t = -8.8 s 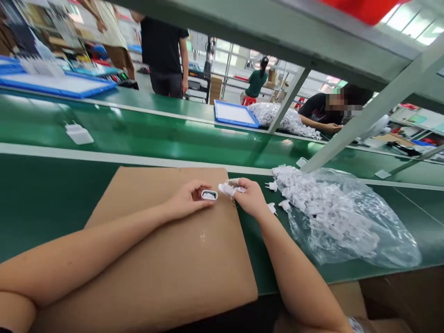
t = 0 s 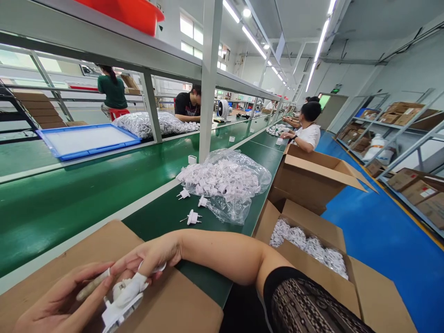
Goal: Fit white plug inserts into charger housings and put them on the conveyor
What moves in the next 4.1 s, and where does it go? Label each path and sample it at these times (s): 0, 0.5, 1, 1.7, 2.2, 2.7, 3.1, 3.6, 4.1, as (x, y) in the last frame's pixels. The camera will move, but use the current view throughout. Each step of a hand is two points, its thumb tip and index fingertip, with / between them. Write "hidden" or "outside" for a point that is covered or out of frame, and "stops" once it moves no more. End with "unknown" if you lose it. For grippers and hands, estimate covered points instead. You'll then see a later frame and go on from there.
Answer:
white plug insert: (118, 312) (118, 310) (120, 313) (121, 284) (117, 283) (137, 232) (120, 261) (105, 287) (115, 278)
white charger housing: hidden hidden hidden hidden hidden (115, 278) (112, 283) (99, 296) (113, 285)
right hand: (120, 303)/(99, 294) (120, 298)/(98, 289) (129, 310)/(110, 300) (124, 290)/(112, 289) (122, 281)/(119, 277) (126, 240)/(127, 235) (113, 267)/(115, 255) (121, 275)/(99, 282) (129, 272)/(107, 281)

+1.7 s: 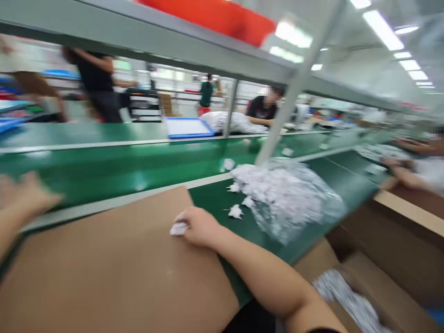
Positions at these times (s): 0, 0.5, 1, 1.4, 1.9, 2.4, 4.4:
white plug insert: (178, 228) (177, 225) (197, 199) (183, 213) (172, 224) (177, 222) hidden
white charger housing: hidden hidden (177, 222) (175, 223) (168, 227) (175, 225) hidden
white charger housing: (228, 164) (228, 164) (228, 164) (228, 164) (228, 164) (228, 164) (171, 217)
white plug insert: (234, 188) (234, 188) (234, 188) (234, 188) (234, 188) (234, 188) (190, 207)
right hand: (179, 233)/(173, 228) (180, 227)/(179, 223) (190, 201)/(190, 198) (179, 214)/(181, 207) (181, 222)/(170, 218) (185, 223)/(174, 221) (187, 215)/(189, 209)

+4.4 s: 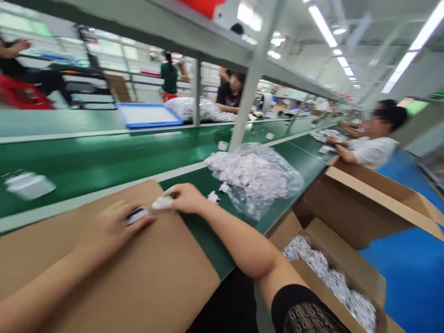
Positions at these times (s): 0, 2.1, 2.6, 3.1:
white plug insert: (162, 203) (145, 213) (141, 207) (148, 213)
right hand: (159, 211)/(161, 204) (152, 220)/(147, 213) (143, 226)/(141, 204) (146, 225)/(143, 217)

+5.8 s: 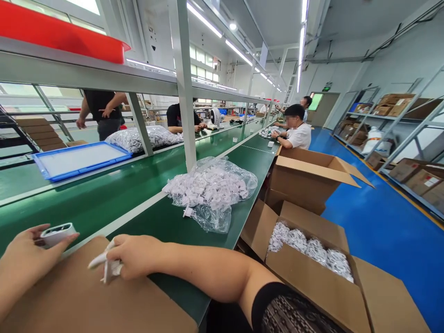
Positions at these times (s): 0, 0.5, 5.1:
white charger housing: (95, 255) (74, 305) hidden
white plug insert: (113, 267) (114, 280) hidden
right hand: (116, 273)/(109, 271) (112, 293)/(107, 278) unknown

